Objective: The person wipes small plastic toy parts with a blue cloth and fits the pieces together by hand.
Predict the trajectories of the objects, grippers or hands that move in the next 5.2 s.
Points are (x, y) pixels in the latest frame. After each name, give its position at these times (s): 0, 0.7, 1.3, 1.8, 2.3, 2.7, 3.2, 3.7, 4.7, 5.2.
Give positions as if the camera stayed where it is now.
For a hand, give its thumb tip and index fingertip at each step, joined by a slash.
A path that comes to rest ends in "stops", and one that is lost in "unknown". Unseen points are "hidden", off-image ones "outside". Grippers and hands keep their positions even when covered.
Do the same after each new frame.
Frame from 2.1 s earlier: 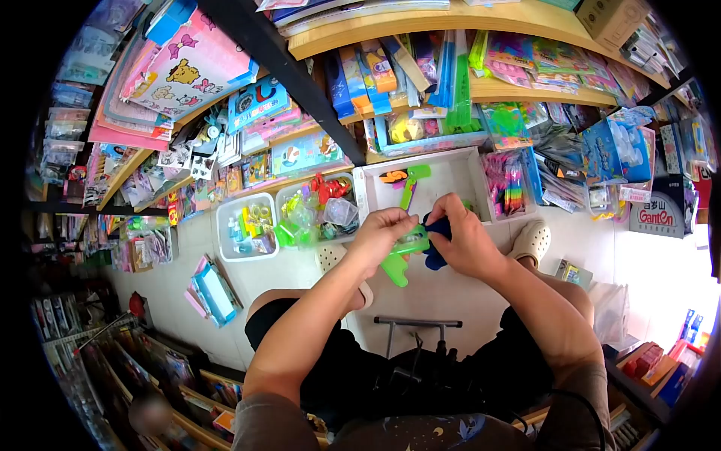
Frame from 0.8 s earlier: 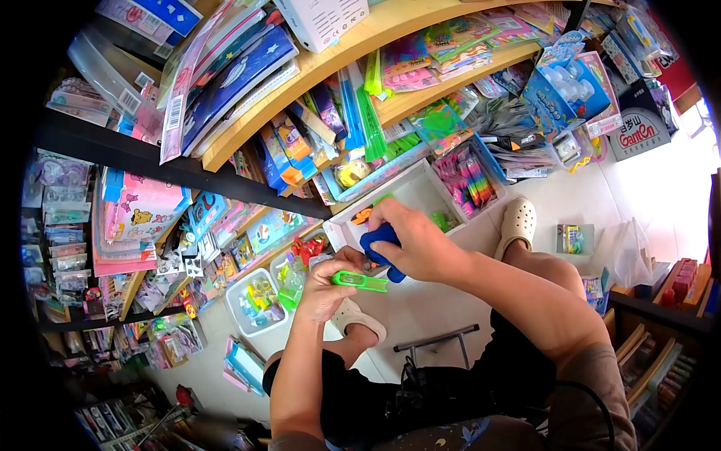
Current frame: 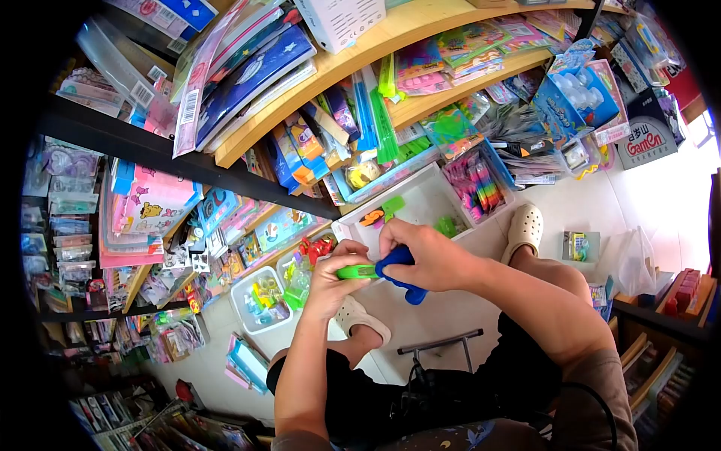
blue cloth: (399, 268) (414, 275) (403, 238) (381, 261) (394, 290) (394, 253) (388, 263) (387, 226) (376, 262) (417, 238)
green plastic toy gun shell: (357, 272) (349, 263) (371, 280) (357, 278) (359, 289) (356, 286) (338, 279) (346, 279) (362, 276) (364, 279)
left hand: (371, 283)/(370, 265) (357, 262)/(354, 247) (374, 273)/(378, 262) (349, 269)/(356, 252) (362, 290)/(369, 279) (360, 285)/(365, 271) (329, 282)/(335, 268) (348, 288)/(351, 270) (370, 282)/(373, 266) (374, 281)/(375, 268)
right hand: (391, 271)/(390, 250) (392, 242)/(395, 236) (417, 197)/(415, 191) (401, 244)/(390, 229) (391, 277)/(388, 273) (411, 245)/(412, 237) (419, 263)/(427, 248) (422, 195)/(409, 210) (377, 268)/(372, 258) (380, 269)/(376, 266)

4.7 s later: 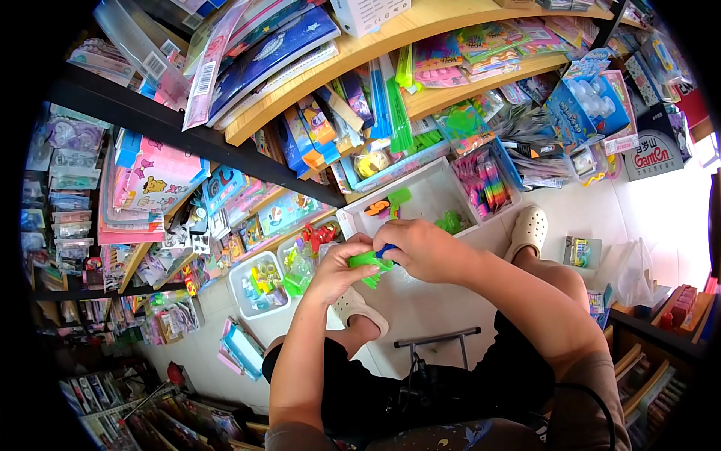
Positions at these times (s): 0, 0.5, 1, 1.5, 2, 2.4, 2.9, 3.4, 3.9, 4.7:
blue cloth: (386, 250) (429, 229) (421, 231) (392, 252) (395, 255) (395, 257) (388, 257) (381, 254) (390, 250) (393, 249)
green plastic toy gun shell: (370, 265) (371, 267) (377, 277) (378, 288) (380, 293) (379, 296) (374, 293) (378, 282) (388, 276) (391, 269)
left hand: (378, 272)/(381, 255) (382, 271)/(383, 258) (388, 277)/(391, 265) (389, 285)/(395, 275) (396, 290)/(399, 283) (390, 306)/(392, 295) (386, 306)/(385, 291) (381, 286)/(382, 274) (385, 283)/(386, 268) (384, 276)/(390, 260)
right hand: (387, 257)/(382, 246) (390, 259)/(385, 255) (392, 264)/(390, 258) (399, 268)/(401, 259) (407, 275)/(407, 267) (404, 294)/(406, 283) (396, 295)/(402, 286) (397, 281)/(398, 276) (402, 276)/(405, 276) (400, 269)/(399, 268)

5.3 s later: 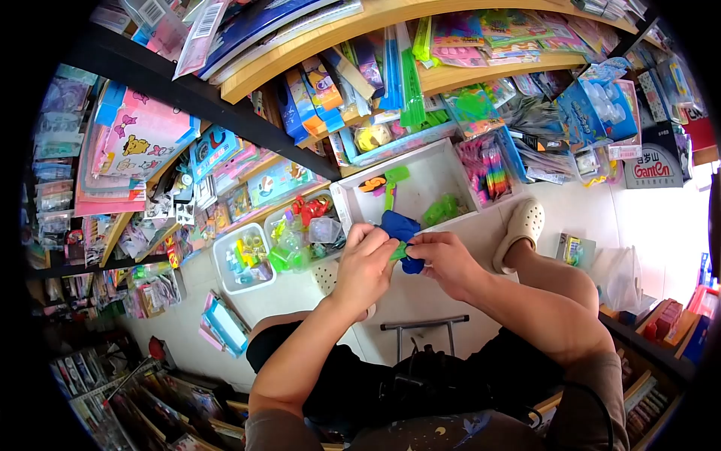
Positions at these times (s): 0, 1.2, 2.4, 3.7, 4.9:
blue cloth: (401, 230) (420, 231) (406, 229) (434, 243) (486, 246)
green plastic toy gun shell: (398, 251) (391, 263) (359, 251) (268, 222) (268, 222)
left hand: (391, 258)/(398, 243) (389, 271)/(391, 255) (369, 263)/(363, 248) (266, 232)/(265, 231) (458, 235)/(467, 221)
right hand: (408, 248)/(408, 249) (426, 200)/(426, 201) (390, 259)/(397, 257) (460, 298)/(470, 288) (511, 227)/(485, 234)

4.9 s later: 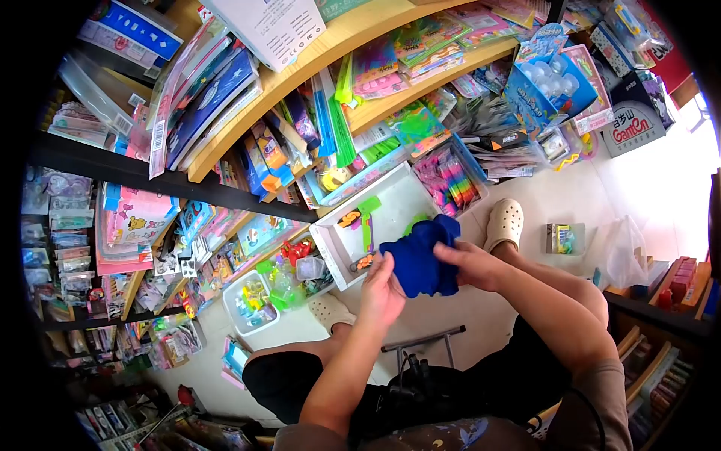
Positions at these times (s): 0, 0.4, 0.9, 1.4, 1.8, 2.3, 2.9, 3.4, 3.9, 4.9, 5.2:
blue cloth: (422, 259) (395, 277) (442, 280) (463, 267) (450, 234) (459, 238) (414, 249) (392, 239) (362, 246) (366, 233) (367, 237)
green plastic toy gun shell: (368, 205) (368, 205) (368, 205) (368, 205) (375, 205) (386, 220) (369, 222) (348, 224) (324, 230) (330, 233) (320, 234)
left hand: (389, 255)/(399, 241) (348, 294)/(346, 292) (365, 287)/(357, 280) (372, 234)/(362, 223) (379, 215)/(369, 200) (380, 205)/(393, 209) (374, 230)/(395, 226) (336, 204)/(361, 205) (304, 211)/(332, 211) (336, 244)/(329, 227) (320, 245)/(310, 227)
right hand: (441, 238)/(429, 248) (436, 282)/(435, 251) (453, 253)/(437, 258) (445, 260)/(454, 262) (442, 237)/(449, 235) (436, 237)/(444, 237) (383, 227)/(387, 215) (365, 235)/(361, 209) (338, 242)/(327, 210) (346, 242)/(332, 218) (340, 235)/(333, 220)

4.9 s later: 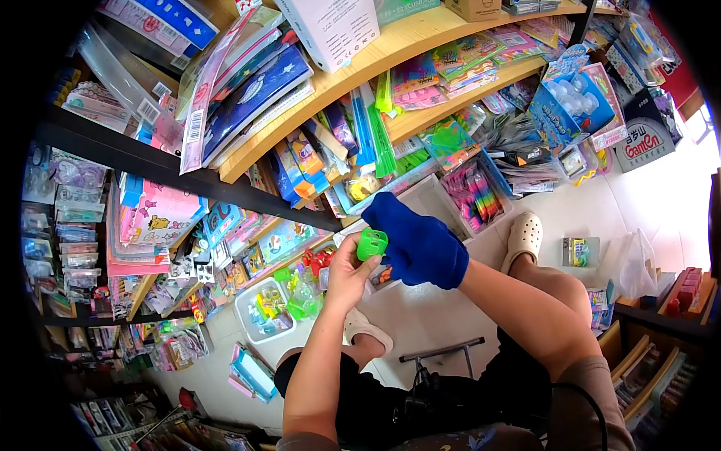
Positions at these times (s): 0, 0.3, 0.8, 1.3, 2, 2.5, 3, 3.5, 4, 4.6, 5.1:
blue cloth: (418, 245) (419, 248) (405, 265) (415, 227) (417, 258) (411, 277) (403, 260) (388, 256) (388, 256) (407, 273) (396, 276)
green plastic toy gun shell: (372, 244) (361, 244) (328, 256) (356, 264) (364, 296) (373, 248) (362, 240) (360, 241) (369, 242) stops
left hand: (381, 255)/(374, 238) (364, 255)/(353, 236) (313, 248)/(329, 216) (343, 247)/(369, 224) (359, 258)/(394, 281) (358, 242)/(377, 237) (350, 239)/(380, 229) (342, 240)/(371, 231) (355, 238)/(377, 231) (363, 239)/(381, 234) (357, 236)/(375, 228)
right hand: (397, 253)/(384, 228) (390, 245)/(386, 230) (383, 277)/(374, 259) (378, 214)/(372, 194) (404, 280)/(391, 265) (393, 280)/(386, 270) (388, 262)/(385, 248) (385, 252)/(386, 249) (390, 259)/(391, 250) (397, 257)/(403, 247) (389, 254)/(391, 247)

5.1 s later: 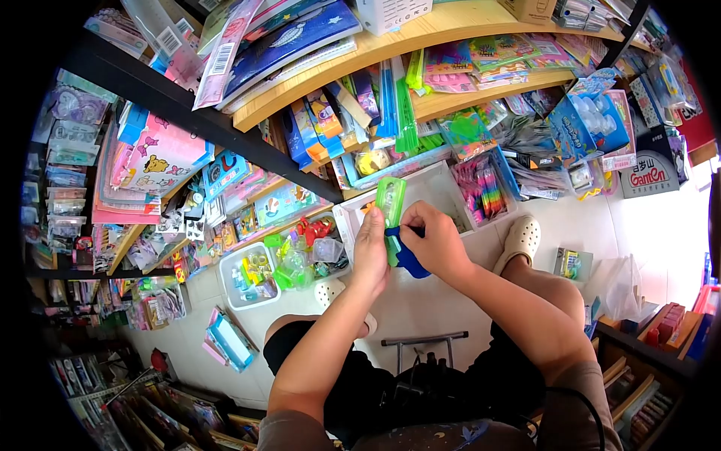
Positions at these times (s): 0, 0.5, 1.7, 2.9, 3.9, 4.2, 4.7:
blue cloth: (408, 255) (412, 248) (412, 260) (410, 241) (410, 272) (415, 273) (419, 277)
green plastic toy gun shell: (391, 216) (389, 224) (397, 224) (382, 210) (390, 233) (387, 230) (344, 205)
left hand: (373, 207)/(390, 202) (371, 216)/(394, 212) (380, 213)/(391, 210) (360, 200)/(389, 204) (377, 221)/(400, 223) (372, 219)/(396, 219) (324, 194)/(348, 206)
right hand: (404, 230)/(406, 224) (405, 251)/(394, 240) (402, 244)/(410, 234) (407, 231)/(409, 222) (398, 264)/(387, 253) (399, 262)/(390, 251) (408, 256)/(407, 258)

